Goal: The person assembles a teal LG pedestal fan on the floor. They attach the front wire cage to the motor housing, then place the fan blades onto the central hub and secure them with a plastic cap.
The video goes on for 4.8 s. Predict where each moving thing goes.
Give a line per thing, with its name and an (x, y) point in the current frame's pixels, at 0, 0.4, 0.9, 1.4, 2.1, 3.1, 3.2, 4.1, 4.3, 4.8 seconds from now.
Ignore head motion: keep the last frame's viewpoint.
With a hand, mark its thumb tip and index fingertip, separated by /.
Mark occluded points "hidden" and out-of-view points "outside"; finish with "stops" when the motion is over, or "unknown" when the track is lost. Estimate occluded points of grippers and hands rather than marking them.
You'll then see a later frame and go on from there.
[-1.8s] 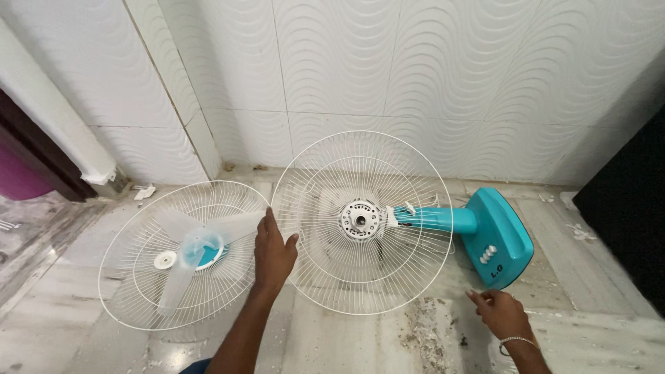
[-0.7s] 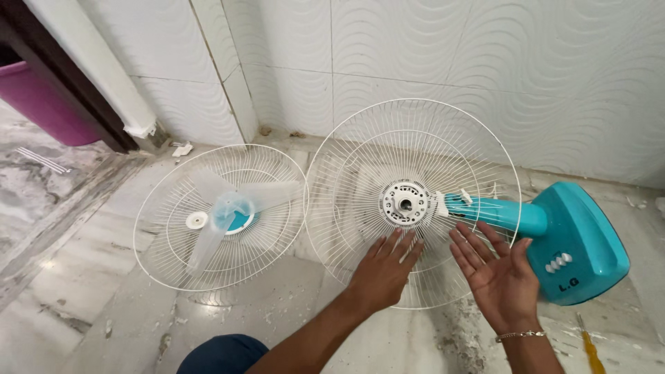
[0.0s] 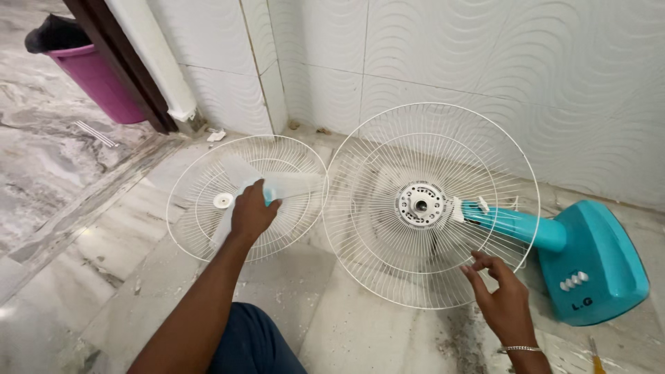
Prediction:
translucent three-blade fan propeller: (260, 191) (250, 193) (250, 193) (226, 142) (365, 121) (455, 210) (455, 217) (432, 208) (435, 208) (440, 211)
left hand: (283, 203)/(264, 181) (256, 215)/(223, 199) (253, 215)/(219, 202) (254, 184)/(216, 178) (383, 189)/(337, 161) (412, 253)/(405, 200) (409, 261)/(405, 208) (399, 256)/(390, 198) (399, 255)/(394, 199) (404, 259)/(399, 203)
right hand: (465, 269)/(475, 268) (468, 269)/(470, 261) (459, 271)/(466, 271) (462, 269)/(470, 257) (490, 276)/(504, 254) (536, 255)/(559, 235) (515, 256)/(536, 235) (493, 248)/(500, 226) (501, 249)/(506, 227) (507, 249)/(512, 229)

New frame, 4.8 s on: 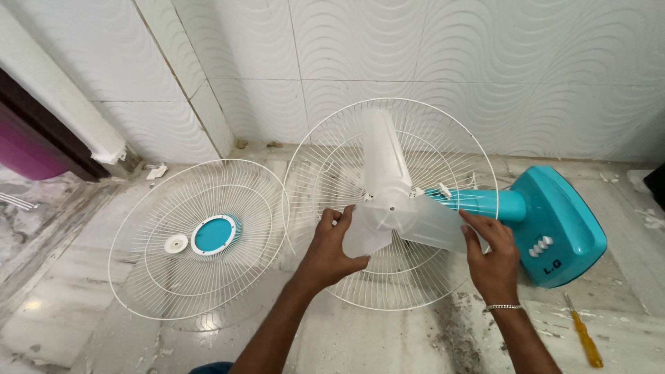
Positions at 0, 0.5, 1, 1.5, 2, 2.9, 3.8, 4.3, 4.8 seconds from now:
small round white plastic cap: (176, 244) (176, 244) (176, 244) (176, 244) (176, 244) (176, 244) (171, 239) (170, 232) (169, 224)
left hand: (367, 262)/(351, 206) (367, 262)/(353, 206) (366, 260)/(352, 205) (369, 255)/(348, 199) (377, 263)/(372, 211) (307, 243)/(295, 233) (186, 247)/(160, 230) (180, 251)/(178, 242) (187, 217)/(169, 213)
right hand: (461, 230)/(461, 210) (463, 230)/(462, 212) (460, 232)/(458, 212) (431, 250)/(450, 211) (423, 256)/(435, 217) (441, 260)/(454, 228) (433, 265)/(443, 229) (429, 269)/(439, 235) (433, 262)/(444, 227)

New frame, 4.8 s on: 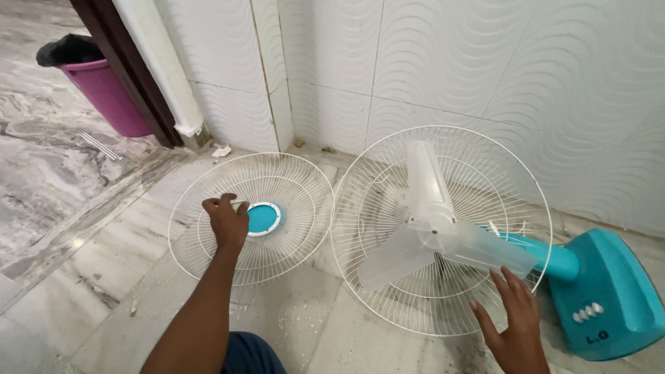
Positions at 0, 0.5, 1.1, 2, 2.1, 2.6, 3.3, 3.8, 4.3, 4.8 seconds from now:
translucent three-blade fan propeller: (434, 226) (439, 233) (454, 241) stops
small round white plastic cap: (231, 206) (366, 203) (465, 238) (462, 237) (458, 233) (455, 237) (471, 247) stops
left hand: (247, 204)/(233, 196) (370, 207)/(355, 193) (455, 248)/(456, 229) (450, 247)/(446, 218) (448, 239)/(440, 214) (443, 241)/(434, 220) (457, 258)/(460, 233) (457, 254)/(463, 224) (452, 252)/(465, 221) (464, 258)/(464, 240)
right hand: (475, 305)/(494, 271) (521, 274)/(546, 250) (534, 274)/(558, 249) (514, 297)/(537, 271) stops

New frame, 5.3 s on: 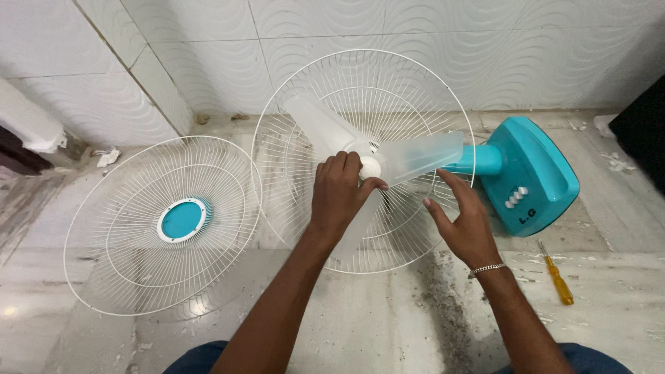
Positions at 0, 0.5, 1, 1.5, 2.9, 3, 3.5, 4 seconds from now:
left hand: (389, 186)/(361, 171) (359, 184)/(372, 159) (366, 184)/(365, 167) (378, 189)/(355, 167) (368, 185)/(365, 160) (367, 183)/(364, 162) (367, 184)/(365, 164) (367, 185)/(373, 164)
right hand: (425, 203)/(439, 171) (423, 203)/(435, 171) (423, 202)/(437, 168) (422, 202)/(436, 169) (396, 222)/(395, 211) stops

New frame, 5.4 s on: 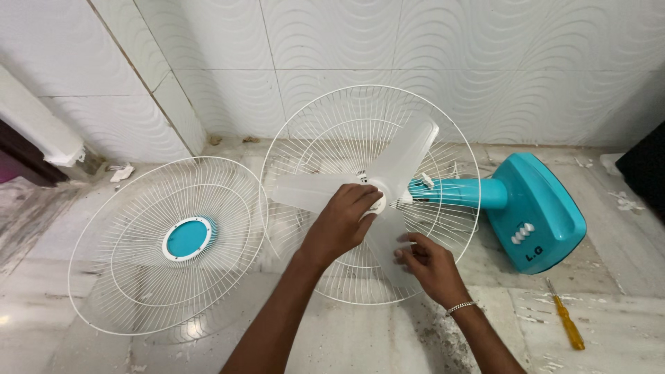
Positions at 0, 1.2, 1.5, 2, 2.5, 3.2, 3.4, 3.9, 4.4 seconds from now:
left hand: (370, 216)/(379, 194) (379, 206)/(363, 183) (360, 211)/(381, 195) (383, 204)/(369, 196) (377, 214)/(366, 180) (379, 207)/(369, 197) (379, 207)/(364, 191) (372, 202)/(366, 195) (377, 199)/(355, 190)
right hand: (401, 252)/(400, 240) (401, 251)/(400, 239) (400, 251)/(400, 239) (398, 254)/(396, 241) (397, 257)/(395, 244) (393, 257)/(392, 246) (393, 259)/(392, 248) (381, 262)/(383, 251) (374, 263)/(382, 256)

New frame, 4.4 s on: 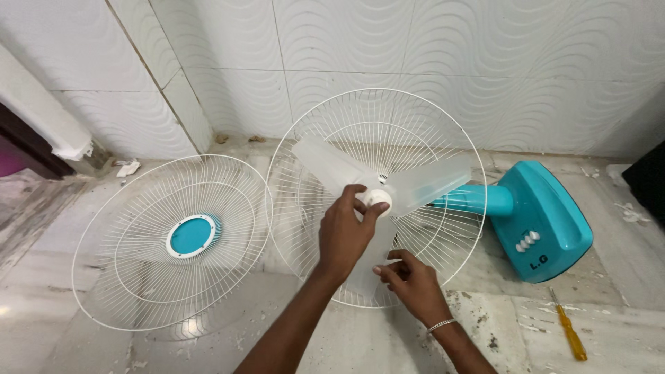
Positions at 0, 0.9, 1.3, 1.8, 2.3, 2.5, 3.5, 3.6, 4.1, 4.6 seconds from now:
translucent three-blade fan propeller: (379, 199) (370, 192) stops
left hand: (385, 204)/(363, 193) (339, 188)/(342, 182) (339, 188)/(341, 184) (329, 181)/(315, 175) (328, 185)/(325, 179) stops
right hand: (379, 268)/(386, 261) (369, 205)/(384, 197) (377, 212)/(371, 200) (385, 203)/(388, 191) (383, 215)/(372, 204) (381, 215)/(368, 206) (381, 212)/(371, 200) (380, 212)/(367, 203) (367, 207)/(385, 198) (379, 218)/(360, 207)

